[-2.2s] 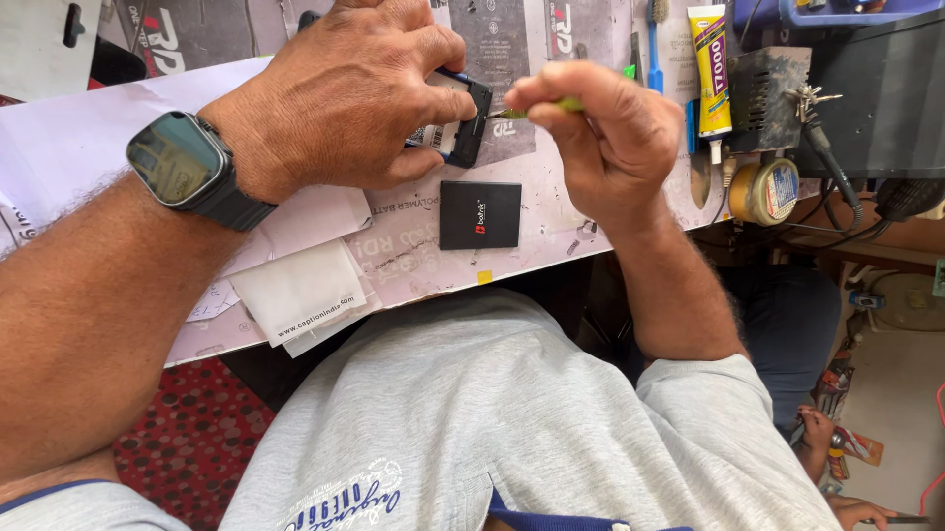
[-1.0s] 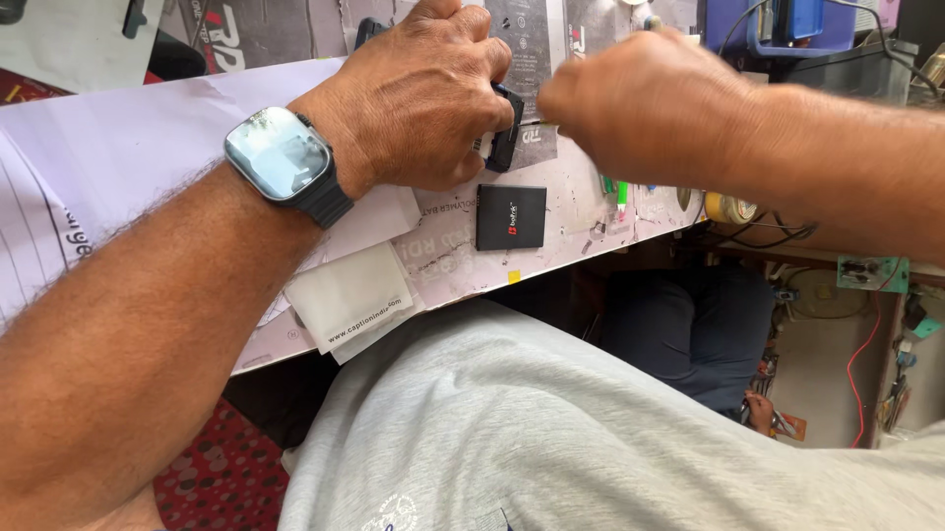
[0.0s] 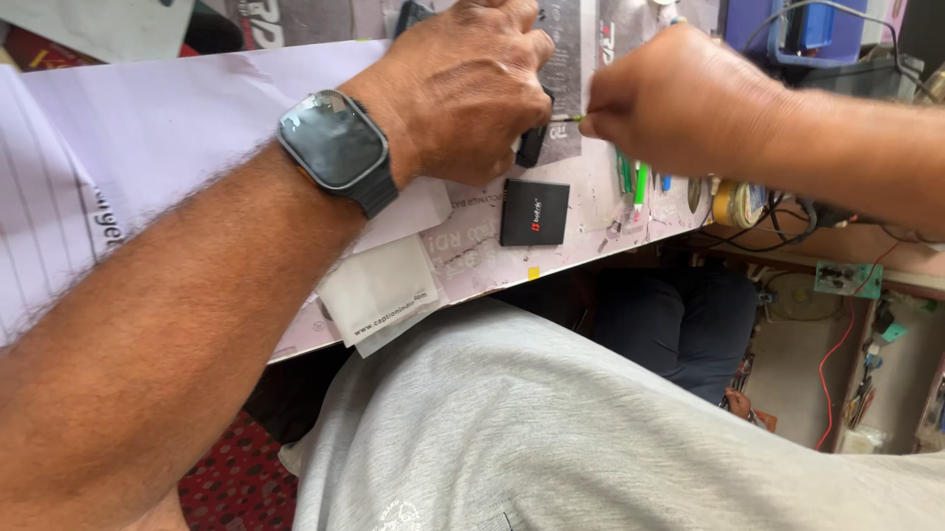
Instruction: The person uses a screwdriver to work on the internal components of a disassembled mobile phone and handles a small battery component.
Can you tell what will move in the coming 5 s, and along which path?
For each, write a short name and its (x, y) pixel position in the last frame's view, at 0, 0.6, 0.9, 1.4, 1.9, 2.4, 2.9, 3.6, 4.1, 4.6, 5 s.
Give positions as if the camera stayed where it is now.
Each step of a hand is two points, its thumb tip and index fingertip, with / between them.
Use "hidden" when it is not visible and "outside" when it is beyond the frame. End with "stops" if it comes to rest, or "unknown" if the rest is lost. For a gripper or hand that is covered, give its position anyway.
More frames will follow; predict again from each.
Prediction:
green precision screwdriver: (582, 119) (553, 115) (612, 114) (554, 118) (601, 100) (686, 113) (683, 74) outside outside (639, 19) (626, 24)
blue and black opened mobile phone: (530, 128) (516, 130) (520, 133) (521, 132) (510, 124) (496, 122) stops
left hand: (489, 134)/(494, 117) (479, 135)/(485, 123) (482, 136)/(494, 120) (486, 137)/(492, 120) (480, 145)/(497, 120) (481, 158)/(509, 116) (488, 156)/(517, 120) (503, 54)/(527, 56) (495, 17)/(505, 15) (516, 71)/(523, 49) (530, 75)/(526, 65)
right hand: (616, 134)/(620, 130) (599, 115)/(605, 102) (576, 133)/(587, 121) (603, 115)/(605, 103) (592, 121)/(587, 93) (685, 123)/(685, 101) (635, 79)/(662, 61) outside outside (634, 19)/outside (645, 14)/outside

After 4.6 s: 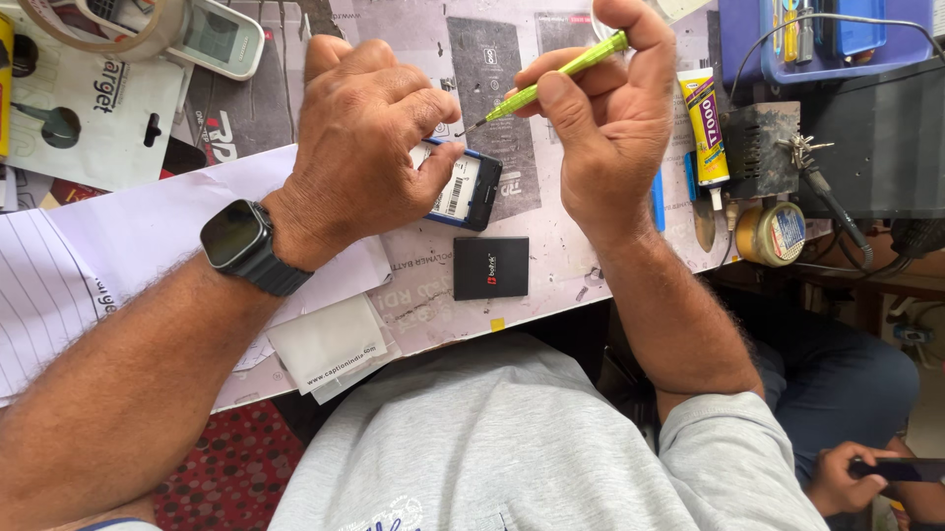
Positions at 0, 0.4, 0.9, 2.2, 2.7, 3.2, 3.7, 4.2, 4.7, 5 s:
green precision screwdriver: (560, 77) (554, 81) (587, 98) (581, 119) (582, 120) (593, 169) (573, 189) stops
left hand: (451, 142)/(449, 124) (462, 144)/(451, 139) (447, 124)/(460, 119) (485, 156)/(463, 161) (487, 154)/(462, 161) (442, 209)/(469, 172) (445, 216)/(465, 152) (443, 208)/(458, 150) stops
right hand: (552, 79)/(602, 11) (567, 70)/(608, 18) (606, 88)/(652, 38) (583, 121)/(639, 76) (580, 127)/(635, 80) (581, 177)/(646, 131) (555, 199)/(607, 165) stops

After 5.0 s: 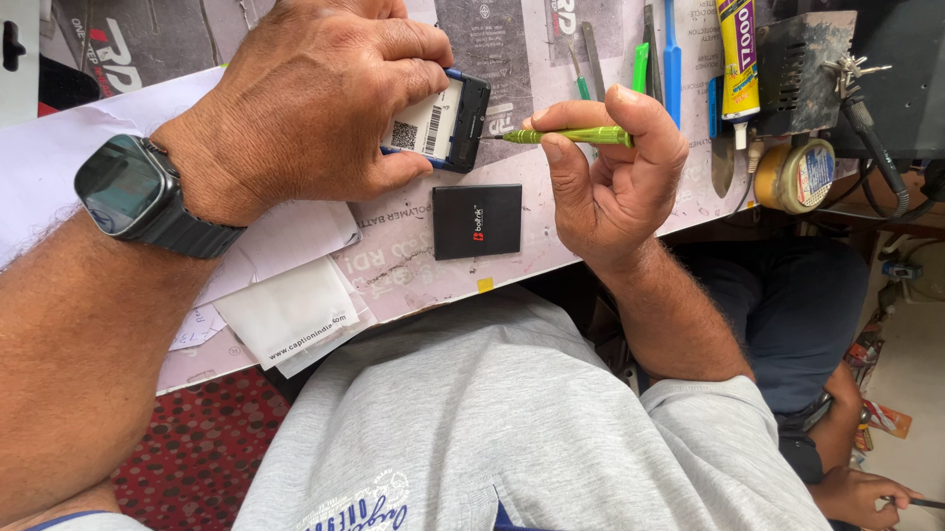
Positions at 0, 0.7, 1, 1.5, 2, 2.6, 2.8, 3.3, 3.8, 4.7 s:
green precision screwdriver: (570, 136) (568, 139) (559, 142) (541, 141) (506, 143) (535, 138) (543, 150) (542, 153) (545, 158) (545, 144)
right hand: (551, 144)/(613, 103) (549, 145)/(610, 104) (542, 150)/(602, 112) (516, 151)/(579, 106) (515, 154)/(552, 118) (524, 135)/(555, 86) (527, 148)/(560, 99) (527, 157)/(556, 104) (540, 155)/(563, 109) (537, 144)/(552, 101)

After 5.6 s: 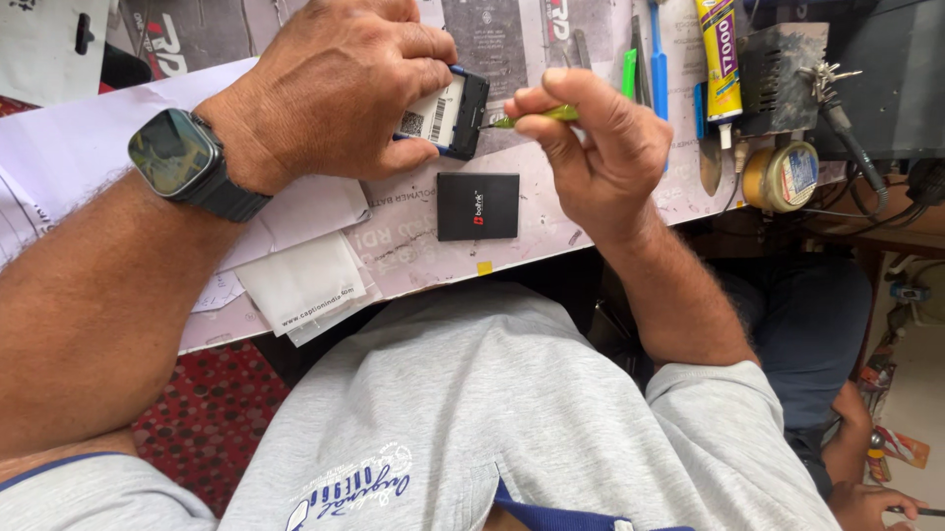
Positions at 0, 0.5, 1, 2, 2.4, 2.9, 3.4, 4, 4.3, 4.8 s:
green precision screwdriver: (543, 115) (528, 119) (504, 112) (492, 115) (532, 110) (510, 122) (500, 123) (499, 123) (563, 113) (564, 94)
left hand: (429, 143)/(443, 77) (428, 136)/(438, 75) (423, 133)/(432, 74) (420, 130)/(405, 89) (420, 127)/(411, 92) (421, 134)/(412, 99) (426, 135)/(412, 100) (424, 134)/(415, 101) (421, 135)/(412, 102) (422, 144)/(416, 89)
right hand: (520, 127)/(542, 81) (517, 123)/(535, 77) (527, 123)/(529, 108) (545, 121)/(548, 95) (547, 126)/(540, 102) (525, 127)/(536, 119) (543, 124)/(543, 116) (553, 120)/(544, 104) (524, 121)/(539, 127) (559, 114)/(555, 85)

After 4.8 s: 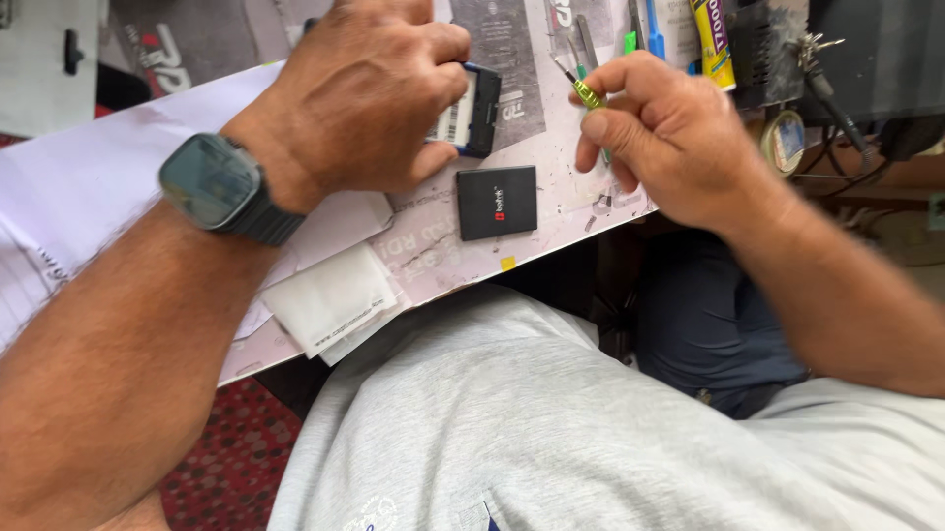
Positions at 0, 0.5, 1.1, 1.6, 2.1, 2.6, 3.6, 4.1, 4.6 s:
green precision screwdriver: (589, 97) (735, 77) outside outside outside outside (621, 14) (613, 12) (629, 86)
left hand: (445, 150)/(439, 95) (449, 159)/(466, 91) (441, 160)/(458, 95) (441, 162)/(449, 98) (467, 78)/(454, 49) (497, 50)/(496, 36) (487, 52)/(486, 60) (493, 61)/(488, 64) (442, 144)/(485, 87)
right hand: (586, 117)/(578, 88) (690, 96)/(656, 65) outside outside outside outside (590, 31)/outside (582, 32)/outside (601, 97)/(710, 20)

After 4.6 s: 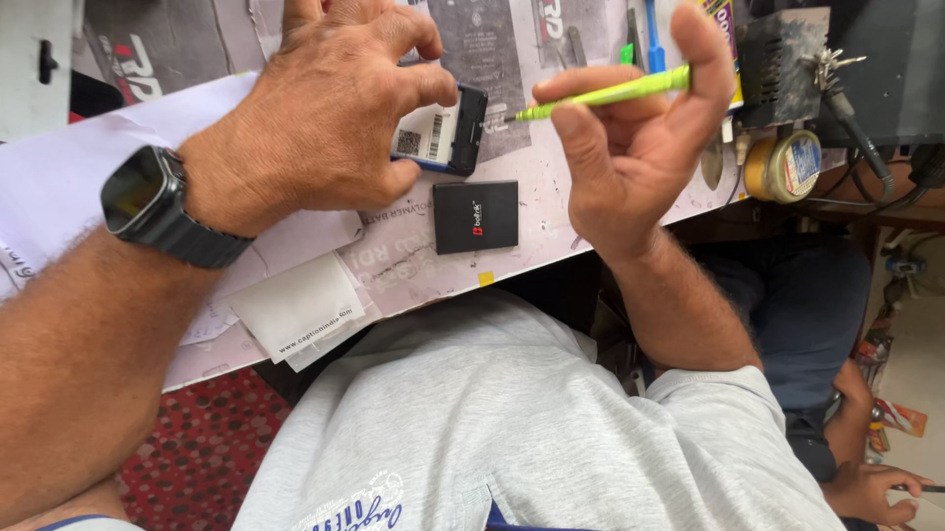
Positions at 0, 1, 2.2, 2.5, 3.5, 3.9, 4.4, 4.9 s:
green precision screwdriver: (596, 97) (544, 140) (498, 154) (503, 156) (503, 148) (516, 142) (510, 136) (494, 135)
blue and black opened mobile phone: (425, 128) (424, 112) (421, 112) (421, 113) (421, 112) (422, 108) stops
left hand: (411, 157)/(451, 98) (415, 142)/(438, 89) (409, 141)/(437, 92) (412, 146)/(438, 99) (405, 150)/(434, 100) (413, 146)/(436, 97) (414, 136)/(436, 85) (411, 134)/(435, 78)
right hand: (568, 110)/(684, 23) (508, 151)/(577, 89) (495, 160)/(505, 117) (493, 166)/(512, 121) (493, 157)/(503, 106) (508, 141)/(520, 96) (507, 142)/(511, 92) (485, 146)/(486, 101)

